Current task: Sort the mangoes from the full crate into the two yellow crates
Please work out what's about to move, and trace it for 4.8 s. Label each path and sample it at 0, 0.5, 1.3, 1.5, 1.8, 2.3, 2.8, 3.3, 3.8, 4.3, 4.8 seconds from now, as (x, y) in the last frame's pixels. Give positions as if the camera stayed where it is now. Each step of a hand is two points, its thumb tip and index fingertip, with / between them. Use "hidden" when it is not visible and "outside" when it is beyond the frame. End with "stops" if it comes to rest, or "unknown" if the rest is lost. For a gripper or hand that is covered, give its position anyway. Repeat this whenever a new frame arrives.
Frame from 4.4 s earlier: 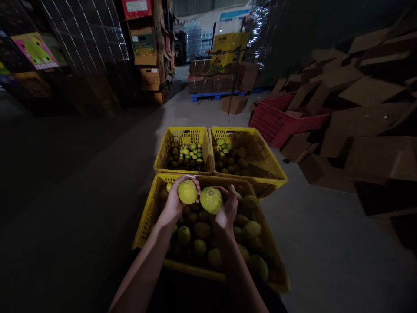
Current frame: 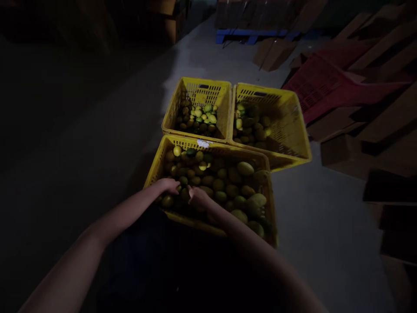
large yellow mango: hidden (220, 153) (260, 170) (254, 169) (248, 167) (239, 166) (238, 168) (241, 166) (244, 164) (250, 164) (237, 172)
dark green mango: hidden hidden hidden (212, 162) (225, 153) (218, 153) (216, 155) (221, 152) (221, 155) (224, 155) hidden
left hand: (178, 196)/(178, 188) (177, 194)/(175, 188) (200, 190)/(198, 189) (215, 172)/(214, 163) (222, 154)/(221, 145) (218, 148)/(218, 153) (214, 142)/(217, 158) (228, 161)/(219, 143) (228, 168)/(219, 144) (231, 160)/(224, 150) unknown

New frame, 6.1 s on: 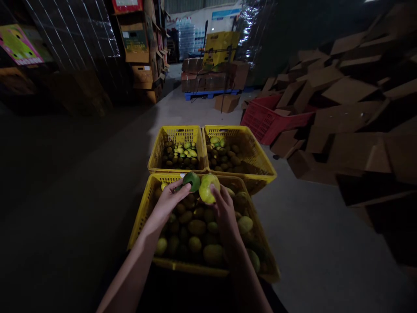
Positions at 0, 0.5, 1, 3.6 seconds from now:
large yellow mango: (209, 189) (208, 198) (210, 198) hidden
left hand: (191, 184)/(193, 180) (189, 185)/(190, 181) (186, 179)/(192, 184) (162, 236)/(169, 217)
right hand: (211, 186)/(209, 182) (207, 202)/(208, 188) (209, 195)/(208, 186) (241, 157)/(237, 151)

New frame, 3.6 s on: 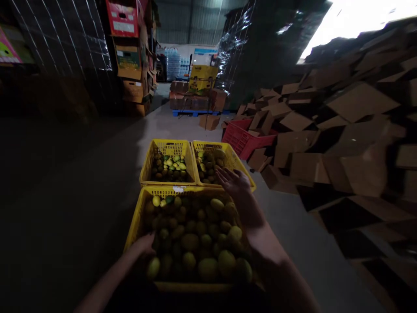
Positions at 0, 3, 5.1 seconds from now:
right hand: (230, 170)/(227, 164) (204, 214)/(215, 197) (205, 200)/(202, 199)

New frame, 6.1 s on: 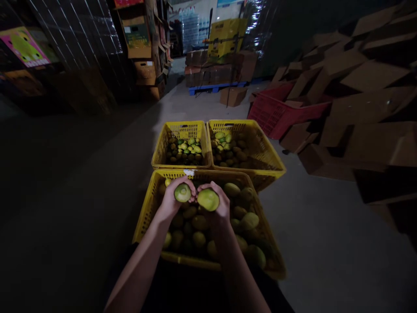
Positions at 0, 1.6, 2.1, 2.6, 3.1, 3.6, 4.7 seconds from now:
large green mango: (208, 200) (203, 196) (190, 209) (220, 142) hidden hidden hidden
pale yellow-green mango: hidden hidden hidden hidden hidden (178, 202) (190, 204)
left hand: (186, 176)/(190, 189) (181, 159)/(187, 170) (168, 221)/(167, 221) (161, 231)/(163, 227) (155, 239)/(160, 229) (175, 217)/(183, 201) (190, 212)/(192, 199)
right hand: (212, 182)/(208, 189) (207, 190)/(203, 189) (193, 203)/(190, 205) (236, 150)/(226, 155) (248, 192)/(250, 185) (220, 189)/(218, 186) (219, 185)/(215, 185)

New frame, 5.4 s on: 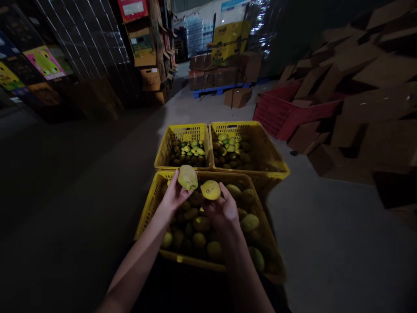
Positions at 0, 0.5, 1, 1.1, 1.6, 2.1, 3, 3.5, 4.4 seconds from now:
pale yellow-green mango: (188, 178) (191, 180) (194, 188) (195, 187) stops
left hand: (178, 169)/(189, 168) (186, 171)/(195, 174) (188, 176)/(203, 183) (187, 176)/(201, 181) stops
right hand: (217, 184)/(211, 183) (204, 181)/(207, 179) (220, 181)/(212, 182) stops

